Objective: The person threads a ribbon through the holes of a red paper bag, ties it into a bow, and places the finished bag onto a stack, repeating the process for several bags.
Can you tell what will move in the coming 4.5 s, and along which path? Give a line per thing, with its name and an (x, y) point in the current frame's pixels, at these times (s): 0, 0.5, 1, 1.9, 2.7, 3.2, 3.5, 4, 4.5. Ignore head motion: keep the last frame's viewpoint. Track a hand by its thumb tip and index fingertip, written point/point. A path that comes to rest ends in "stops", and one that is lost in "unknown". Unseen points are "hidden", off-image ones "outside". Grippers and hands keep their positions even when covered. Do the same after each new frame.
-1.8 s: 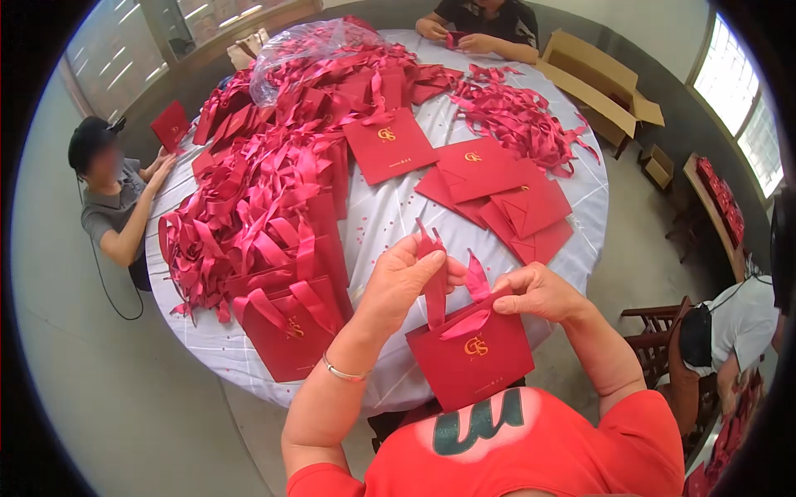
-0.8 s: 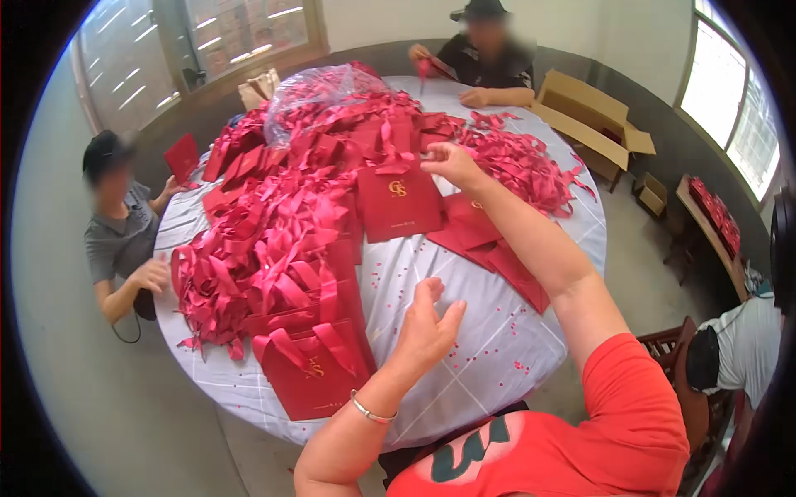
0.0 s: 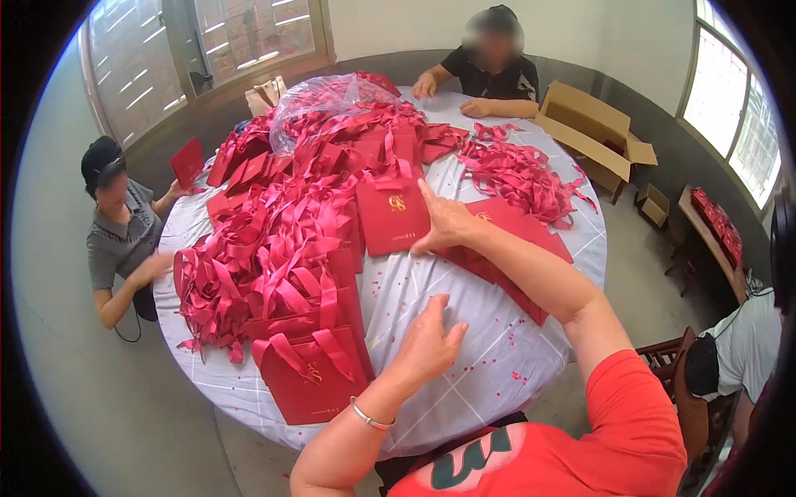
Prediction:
red paper bag with gold logo: (494, 217) (494, 217) (504, 232) (464, 406) (457, 386) (404, 409) (411, 410) (450, 389) (474, 382)
pink satin ribbon: hidden hidden hidden hidden hidden hidden hidden (511, 183) (528, 174)
left hand: (461, 326)/(443, 299) (464, 329)/(449, 301) (466, 330)/(451, 307) (433, 291)/(435, 281) (466, 335)/(470, 321) (456, 328)/(454, 326) (469, 332)/(457, 331) (471, 342)/(458, 340) (474, 342)/(459, 341)
right hand: (417, 253)/(425, 179) (433, 210)/(440, 188) (465, 202)/(465, 196) (471, 264)/(465, 246) (470, 330)/(471, 324) (510, 205)/(504, 196) (508, 205)/(511, 198) (499, 176)/(504, 181) (529, 138)/(517, 142)

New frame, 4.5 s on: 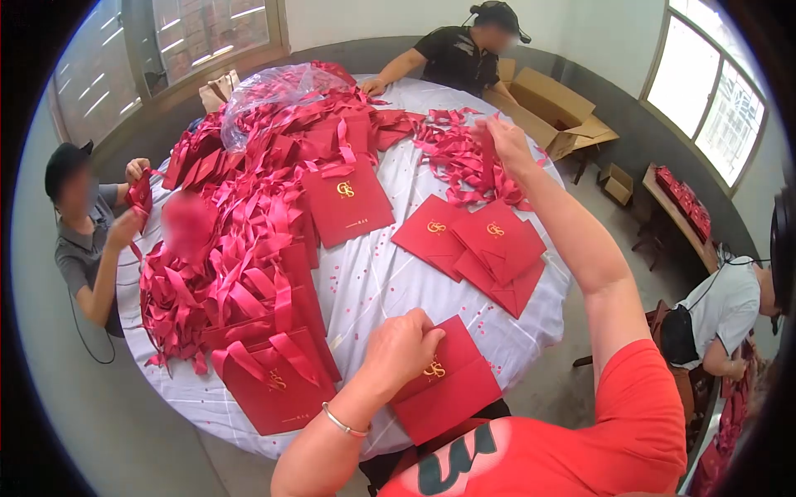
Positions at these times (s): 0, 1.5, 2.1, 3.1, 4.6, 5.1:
red paper bag with gold logo: (443, 380) (454, 373) (452, 372) (459, 378) (458, 384) (452, 385)
pink satin ribbon: (488, 155) (479, 284) (483, 281) (487, 338) (482, 328) (510, 332)
left hand: (441, 333)/(425, 332) (446, 348)/(448, 338) (441, 346)/(450, 335) (446, 347)/(437, 338) (451, 346)/(451, 337) (442, 345)/(442, 341)
right hand: (488, 117)/(475, 123) (473, 338)/(474, 329) (464, 343)/(467, 334) (456, 323)/(450, 321) (500, 332)/(490, 311) (598, 340)/(573, 324)

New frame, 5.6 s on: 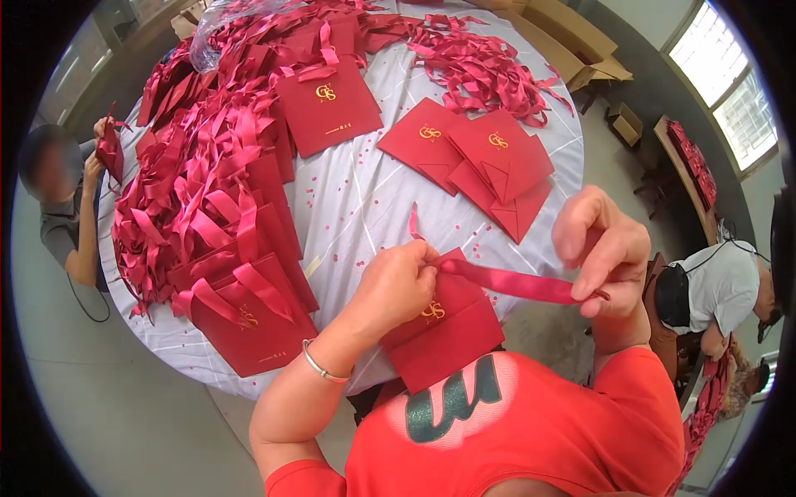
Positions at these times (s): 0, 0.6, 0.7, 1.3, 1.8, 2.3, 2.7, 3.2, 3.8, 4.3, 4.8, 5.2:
red paper bag with gold logo: (440, 322) (446, 313) (447, 311) (453, 304) (449, 307) (447, 314) (450, 318) (472, 315) (485, 317) stops
pink satin ribbon: (510, 283) (478, 281) (482, 280) (467, 256) (439, 227) (438, 227) (432, 223) (487, 310) (491, 322) (472, 304) (473, 294) (466, 296)
left hand: (428, 269)/(430, 261) (417, 269)/(417, 253) (412, 273)/(413, 258) (399, 270)/(411, 276) (401, 265)/(412, 273) (408, 270)/(414, 275) (403, 274)/(414, 278) (426, 285)/(422, 270) (444, 306)/(435, 287) (443, 301)/(432, 289) stops
right hand: (571, 316)/(579, 283) (456, 256)/(452, 246) (461, 256)/(457, 247) (471, 249)/(465, 235) (446, 275)/(439, 265) (437, 280)/(440, 276) (425, 276)/(431, 273) (436, 263)/(429, 258) (435, 257)/(430, 247) (430, 217)/(431, 205) (449, 186)/(451, 182) (447, 217)/(447, 205)

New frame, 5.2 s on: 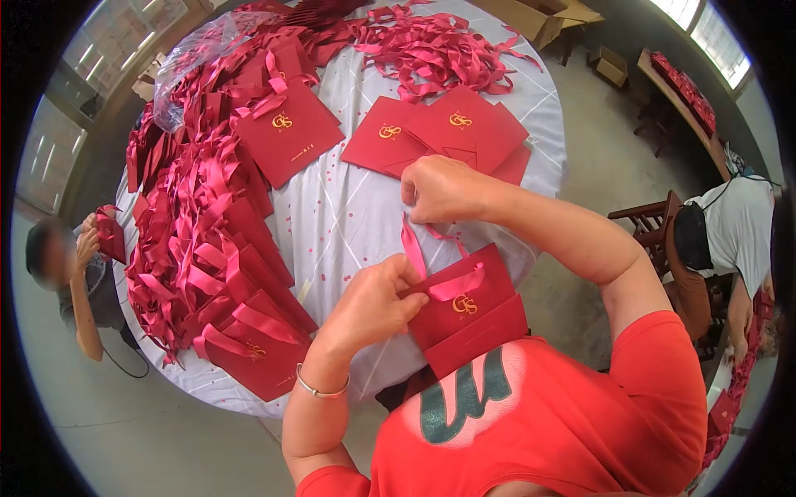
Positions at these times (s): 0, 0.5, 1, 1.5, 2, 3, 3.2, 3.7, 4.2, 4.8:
red paper bag with gold logo: (466, 311) (466, 312) (467, 318) (466, 320) (466, 322) (476, 321) (477, 319) (471, 318) (473, 230) (437, 270)
pink satin ribbon: (456, 287) (456, 286) (457, 287) (457, 288) (457, 287) (464, 294) (455, 282) (450, 276) (410, 199) (369, 209)
left hand: (423, 298)/(410, 291) (424, 298)/(410, 291) (423, 303)/(410, 296) (423, 304)/(411, 296) (423, 304)/(410, 298) (430, 308)/(433, 293) (431, 305)/(434, 290) (424, 294)/(422, 285) (378, 242)/(375, 221) (391, 256)/(381, 243)
right hand: (419, 213)/(418, 201) (413, 208)/(409, 205) (417, 214)/(415, 201) (421, 222)/(421, 200) (408, 231)/(411, 225) (411, 219)/(415, 213) (413, 197)/(415, 192) (494, 204)/(498, 196) (507, 245)/(498, 203) (440, 330)/(418, 302)

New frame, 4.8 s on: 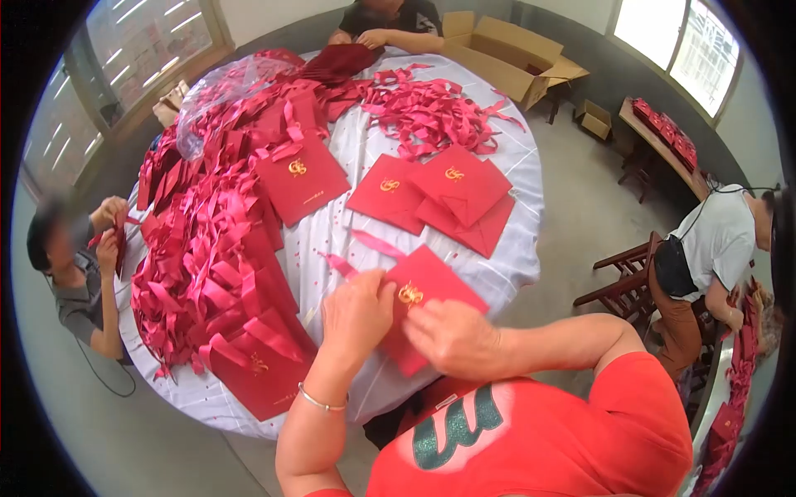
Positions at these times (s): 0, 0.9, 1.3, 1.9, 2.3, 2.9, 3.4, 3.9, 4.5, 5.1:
red paper bag with gold logo: (429, 298) (421, 316) (418, 323) (419, 342) stops
pink satin ribbon: (373, 245) (379, 246) (378, 252) (383, 267) (386, 272) (385, 268) (385, 268) (383, 269) stops
pink satin ribbon: hidden hidden (416, 146) (378, 196) (402, 257) (402, 254) (403, 254) (400, 254) stops
left hand: (390, 285)/(382, 275) (397, 293)/(391, 278) (398, 291)/(391, 282) (401, 299)/(392, 298) (398, 304)/(400, 300) (408, 302)/(411, 297) (407, 303)/(410, 298) (404, 307)/(410, 299) (405, 307)/(420, 287) (405, 309)/(417, 293)
right hand: (432, 352)/(413, 325) (406, 124)/(413, 122) (395, 126)/(408, 122) (382, 207)/(377, 206) (439, 287)/(439, 282) (439, 299)/(434, 290) (430, 300)/(436, 292) (430, 301)/(430, 291) (432, 313)/(434, 305) (427, 301)/(428, 294)

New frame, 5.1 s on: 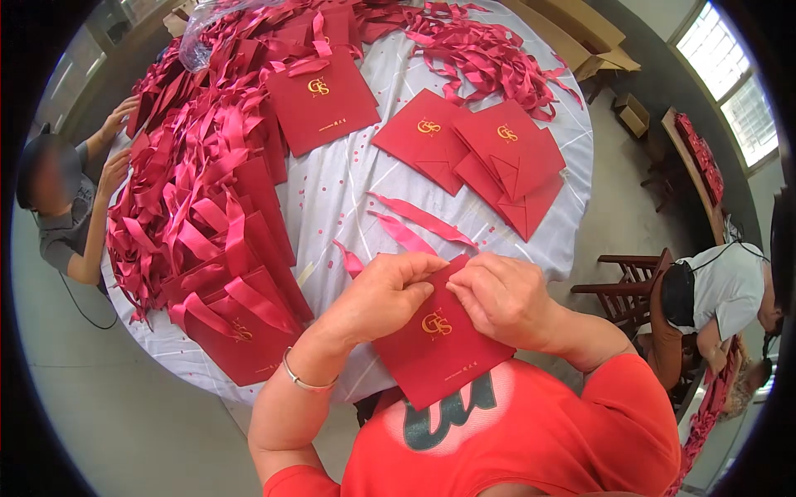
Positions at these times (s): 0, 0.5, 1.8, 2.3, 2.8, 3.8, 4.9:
red paper bag with gold logo: (440, 332) (441, 338) (453, 348) stops
pink satin ribbon: (403, 235) (401, 239) (393, 245) (351, 289) (348, 288) (347, 283) (342, 296)
pink satin ribbon: (433, 222) (440, 233) (480, 291) (473, 282) (473, 279) (469, 273) (459, 312)
left hand: (428, 290)/(445, 270) (430, 291)/(440, 278) (445, 299)/(435, 290) (455, 301)/(445, 283) (453, 295)/(443, 283) (449, 295)/(439, 278) (445, 290)/(438, 281)
right hand: (459, 287)/(465, 283) (448, 289)/(457, 271) (442, 285)/(456, 281) (387, 213)/(401, 216) (406, 230)/(425, 236) (403, 209)/(417, 199) (460, 332)/(481, 310)

